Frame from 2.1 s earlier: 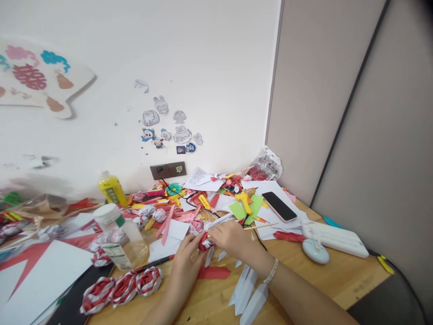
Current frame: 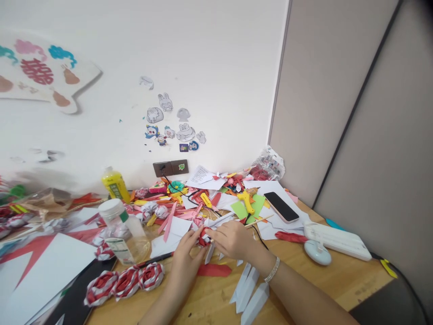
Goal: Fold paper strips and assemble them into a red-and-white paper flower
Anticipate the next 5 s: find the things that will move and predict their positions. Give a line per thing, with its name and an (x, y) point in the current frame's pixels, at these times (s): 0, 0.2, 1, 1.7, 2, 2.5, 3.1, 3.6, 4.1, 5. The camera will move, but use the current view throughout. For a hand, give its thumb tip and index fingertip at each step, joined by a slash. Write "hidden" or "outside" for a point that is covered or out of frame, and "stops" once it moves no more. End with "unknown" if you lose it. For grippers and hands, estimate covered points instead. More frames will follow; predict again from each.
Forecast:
thin wooden skewer: (248, 226) (248, 225) (245, 219) (250, 225) (249, 225) (248, 226) (251, 231) (249, 227) (250, 227) (250, 235)
left hand: (205, 244)/(203, 226) (203, 244)/(201, 234) (207, 247)/(206, 237) (207, 249)/(207, 238) (206, 244)/(203, 227) (205, 246)/(208, 232) (205, 246)/(206, 231) (205, 246)/(206, 231) (206, 244)/(207, 231) (204, 242)/(198, 231)
right hand: (214, 240)/(206, 232) (215, 239)/(207, 233) (215, 235)/(209, 234) (216, 234)/(214, 234) (215, 232)/(211, 229) (215, 233)/(217, 237) (211, 234)/(214, 234) stops

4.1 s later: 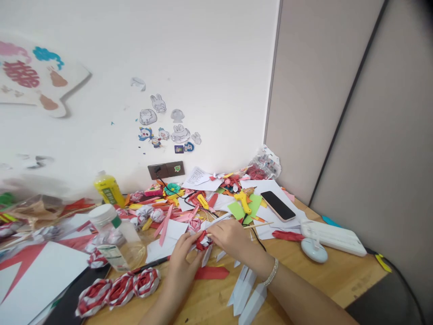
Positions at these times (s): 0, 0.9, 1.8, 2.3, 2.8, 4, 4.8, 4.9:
thin wooden skewer: (246, 227) (246, 236) (244, 227) (243, 227) (243, 229) stops
left hand: (202, 247)/(203, 233) (201, 245)/(194, 234) (203, 248)/(200, 230) (202, 248)/(200, 230) (203, 249)/(202, 231) (201, 250)/(204, 233) stops

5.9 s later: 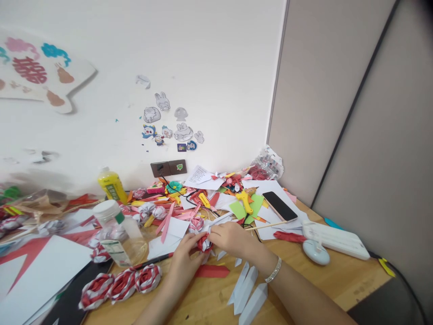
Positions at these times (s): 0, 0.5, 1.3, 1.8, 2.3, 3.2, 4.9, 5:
red-and-white paper flower: (204, 243) (204, 242) (205, 242) (205, 242) (204, 241) (204, 242) (201, 233) (202, 231)
thin wooden skewer: (248, 229) (248, 231) (252, 234) (251, 232) (247, 230) (248, 232) (246, 242) (247, 242)
left hand: (204, 250)/(208, 234) (204, 250)/(208, 234) (205, 250)/(208, 234) (205, 249)/(207, 233) (202, 248)/(206, 232) (201, 247)/(206, 232) (204, 245)/(202, 227) unknown
right hand: (215, 238)/(215, 241) (211, 240)/(214, 241) (212, 239)/(215, 240) (210, 237)/(213, 233) (210, 236)/(214, 237) (211, 236)/(213, 237) (205, 237)/(208, 239) (207, 235)/(209, 238)

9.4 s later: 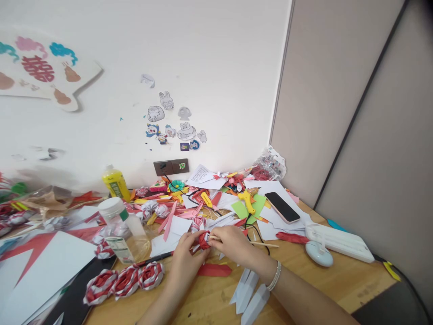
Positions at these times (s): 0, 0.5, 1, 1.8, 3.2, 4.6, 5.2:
red-and-white paper flower: (204, 239) (205, 240) (205, 241) (205, 240) (205, 240) (201, 236) (199, 232)
thin wooden skewer: (251, 242) (252, 244) (253, 242) (252, 242) (251, 241) (243, 237) (243, 234)
left hand: (206, 247)/(206, 232) (207, 248)/(207, 233) (207, 248)/(207, 233) (208, 249)/(208, 233) (208, 248)/(208, 234) (203, 242)/(198, 230) (204, 237)/(199, 225)
right hand: (210, 241)/(212, 244) (211, 242)/(213, 246) (212, 242)/(219, 251) (211, 243)/(215, 249) (210, 245)/(213, 246) (211, 242)/(204, 237) (210, 243)/(202, 233)

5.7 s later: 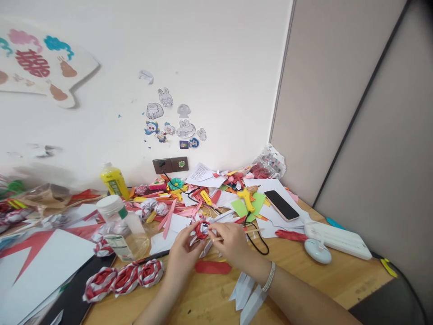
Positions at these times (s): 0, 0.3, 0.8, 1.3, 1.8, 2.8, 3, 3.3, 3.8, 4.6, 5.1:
thin wooden skewer: (247, 231) (246, 232) (247, 234) (248, 235) (248, 238) (252, 237) (251, 236) (252, 237) (250, 237) (251, 240) (251, 242)
right hand: (210, 232)/(208, 231) (211, 234)/(209, 235) (212, 237)/(208, 238) (215, 235)/(211, 239) (216, 237)/(213, 245) stops

